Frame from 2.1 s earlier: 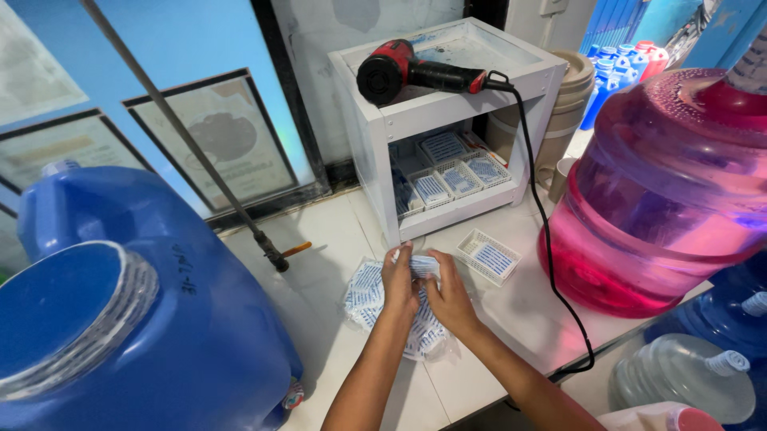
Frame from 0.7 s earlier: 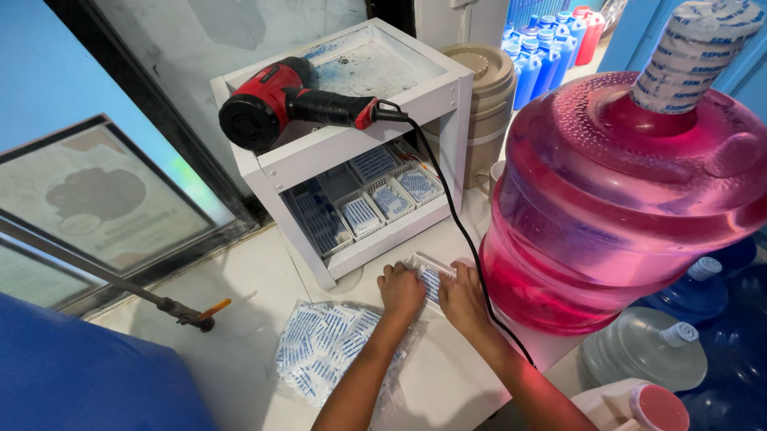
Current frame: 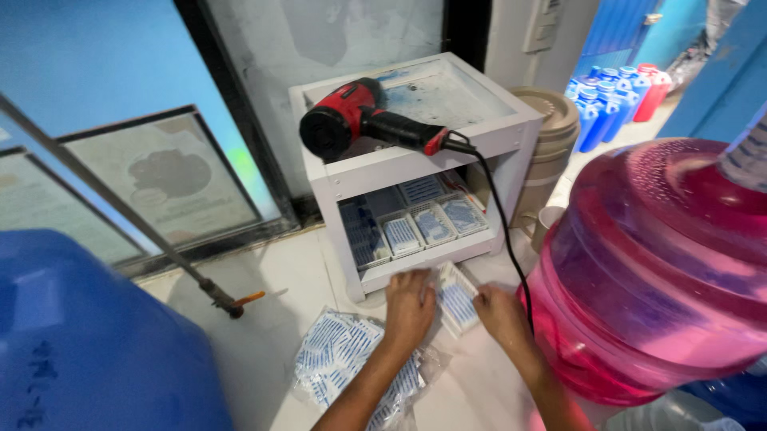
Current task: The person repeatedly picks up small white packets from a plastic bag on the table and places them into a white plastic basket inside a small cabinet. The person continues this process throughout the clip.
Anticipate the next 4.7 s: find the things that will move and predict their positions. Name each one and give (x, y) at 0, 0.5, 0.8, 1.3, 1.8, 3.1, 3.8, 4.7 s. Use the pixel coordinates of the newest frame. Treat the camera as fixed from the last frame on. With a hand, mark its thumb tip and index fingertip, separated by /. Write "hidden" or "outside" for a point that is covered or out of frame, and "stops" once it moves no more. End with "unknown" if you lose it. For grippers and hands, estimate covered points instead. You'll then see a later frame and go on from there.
small white plastic basket: (454, 299) (392, 206) (385, 206) stops
clear bag of stacked packets: hidden hidden hidden hidden hidden hidden (460, 319) (451, 337)
left hand: (428, 291)/(428, 272) (303, 346)/(307, 335) (283, 361)/(288, 351) (300, 344)/(306, 334) (300, 343)/(305, 332) (338, 324)/(346, 313) (441, 327)/(425, 304) (423, 333)/(423, 328)
right hand: (477, 295)/(478, 294) (402, 185)/(403, 176) (386, 177)/(388, 166) (390, 181)/(392, 171) (396, 195)/(394, 187) (436, 160)/(435, 155) (480, 305)/(496, 285) (433, 338)/(444, 300)

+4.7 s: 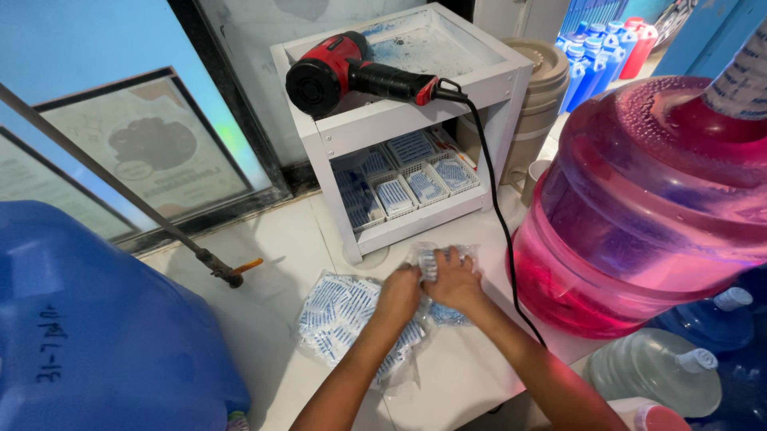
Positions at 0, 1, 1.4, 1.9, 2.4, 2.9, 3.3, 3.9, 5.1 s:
clear bag of stacked packets: (445, 284) (455, 266) (455, 279) (464, 275) (472, 267) (472, 304) stops
round clear bag of loose packets: hidden hidden hidden hidden hidden (418, 283) (396, 322) (392, 341) (405, 334)
left hand: (417, 287)/(418, 282) (450, 260)/(449, 251) (442, 279)/(444, 262) (457, 283)/(454, 270) (451, 250)/(449, 248) (382, 258)/(389, 255) (361, 315)/(365, 302) (358, 328)/(367, 330) (387, 332)/(383, 316)
right hand: (427, 290)/(437, 254) (470, 265)/(464, 252) (478, 271)/(463, 262) (480, 282)/(475, 263) (491, 263)/(475, 224) (439, 259)/(441, 232) (418, 287)/(419, 280) (387, 309)/(373, 310) (414, 326)/(406, 307)

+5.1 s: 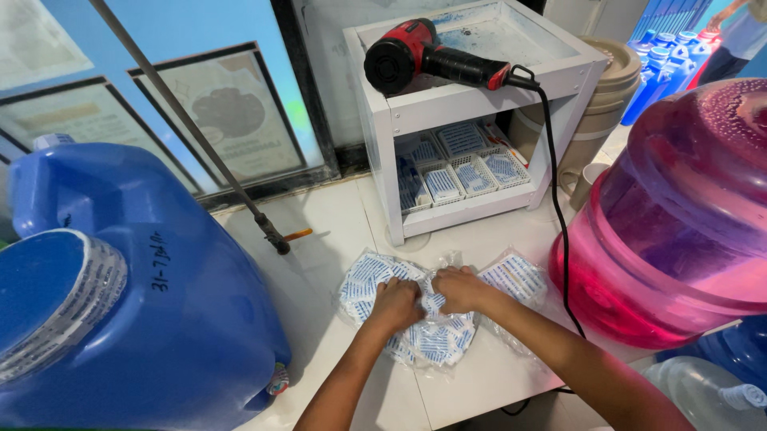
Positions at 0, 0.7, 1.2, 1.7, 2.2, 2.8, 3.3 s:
small bunch of white and blue packets: hidden hidden hidden hidden hidden (426, 275) (477, 196)
left hand: (420, 315)/(417, 300) (419, 297)/(414, 285) (404, 305)/(402, 291) (400, 306)/(397, 290) (402, 317)/(396, 291) (404, 312)/(403, 292) (406, 314)/(408, 293)
right hand: (445, 314)/(439, 296) (438, 287)/(434, 274) (429, 285)/(423, 271) (421, 285)/(421, 280) (427, 297)/(418, 284) (443, 275)/(444, 268) (489, 202)/(489, 196)

